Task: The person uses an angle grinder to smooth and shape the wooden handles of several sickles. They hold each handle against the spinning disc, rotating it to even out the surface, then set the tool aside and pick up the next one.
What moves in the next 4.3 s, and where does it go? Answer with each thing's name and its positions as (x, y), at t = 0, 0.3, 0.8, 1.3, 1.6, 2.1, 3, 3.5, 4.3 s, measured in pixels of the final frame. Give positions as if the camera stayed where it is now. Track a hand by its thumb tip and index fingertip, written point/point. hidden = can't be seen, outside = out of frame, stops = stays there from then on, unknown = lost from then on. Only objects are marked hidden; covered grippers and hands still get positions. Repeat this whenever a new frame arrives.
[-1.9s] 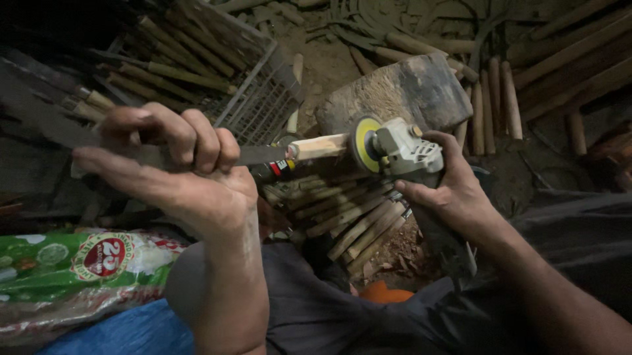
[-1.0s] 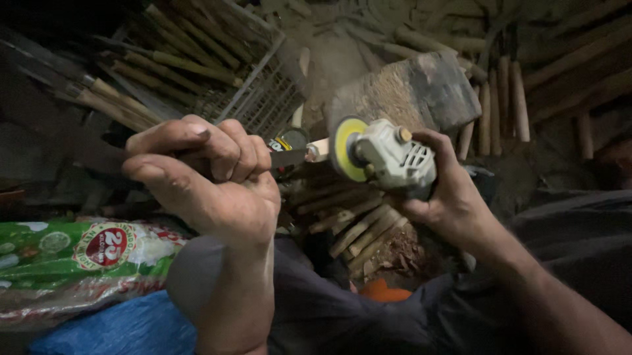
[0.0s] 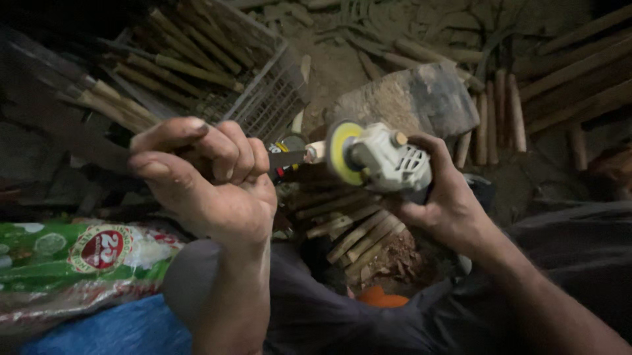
angle grinder with yellow disc: (397, 171) (421, 165) (407, 169) (400, 169) (402, 168) (417, 166) (398, 163) (396, 168) (392, 167)
left hand: (145, 177)/(197, 136) (135, 165)/(189, 125) (152, 136)/(183, 126) (170, 140)/(201, 134) (174, 141)/(199, 131) (166, 145)/(166, 123) (175, 147)/(172, 144) (177, 147)/(170, 140) (136, 156)/(181, 142)
right hand: (385, 206)/(406, 137) (401, 182)/(427, 133) (391, 199)/(414, 138) (385, 209)/(405, 139) (386, 203)/(409, 138) (396, 186)/(424, 134) (377, 201)/(404, 131) (381, 207)/(403, 139) (382, 209)/(403, 140)

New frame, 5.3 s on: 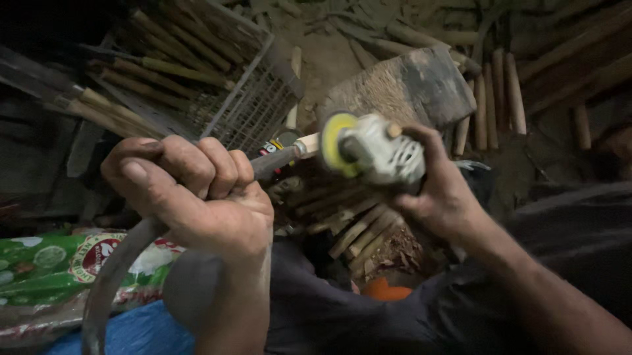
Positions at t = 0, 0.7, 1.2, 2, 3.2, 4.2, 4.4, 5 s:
sickle with wooden handle: (263, 165) (236, 151) (239, 155) (239, 156) (244, 171) (245, 169) (247, 172) (230, 159)
angle grinder with yellow disc: (392, 160) (405, 156) (404, 153) (403, 159) (407, 158) (392, 161) (383, 170) (410, 152)
left hand: (132, 168)/(166, 155) (72, 147)/(143, 152) (86, 151)/(156, 160) (92, 154)/(146, 159) (96, 169)/(138, 163) (98, 167)/(148, 156) (97, 169)/(143, 149) (75, 149)/(132, 141)
right hand: (380, 201)/(402, 130) (389, 186)/(414, 130) (382, 181)/(409, 122) (385, 187)/(409, 130) (393, 194)/(415, 134) (380, 187)/(397, 130) (378, 196)/(396, 141) (393, 182)/(418, 125)

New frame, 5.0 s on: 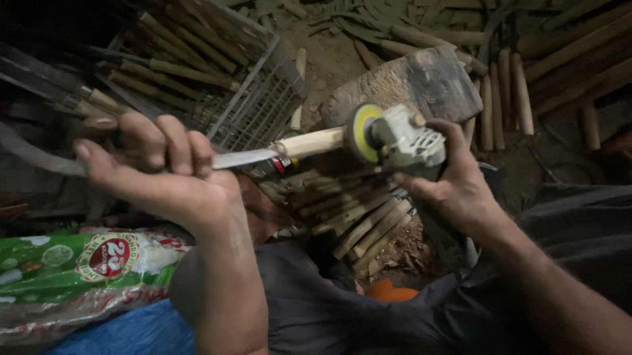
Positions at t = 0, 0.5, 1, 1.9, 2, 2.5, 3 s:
sickle with wooden handle: (235, 159) (221, 153) (238, 162) (252, 169) (255, 168) (255, 168) (246, 160)
angle grinder with yellow disc: (416, 153) (407, 150) (402, 152) (405, 155) (396, 161) (398, 159) (420, 156)
left hand: (83, 148)/(139, 141) (83, 143)/(140, 149) (82, 152)/(133, 140) (91, 162)/(153, 152) (90, 163)/(153, 151) (93, 166)/(153, 156) (65, 170)/(139, 139)
right hand: (398, 183)/(423, 125) (390, 177)/(418, 125) (380, 186)/(403, 125) (387, 195)/(411, 124) (385, 202)/(405, 129) (387, 200)/(407, 130) (401, 173)/(424, 125)

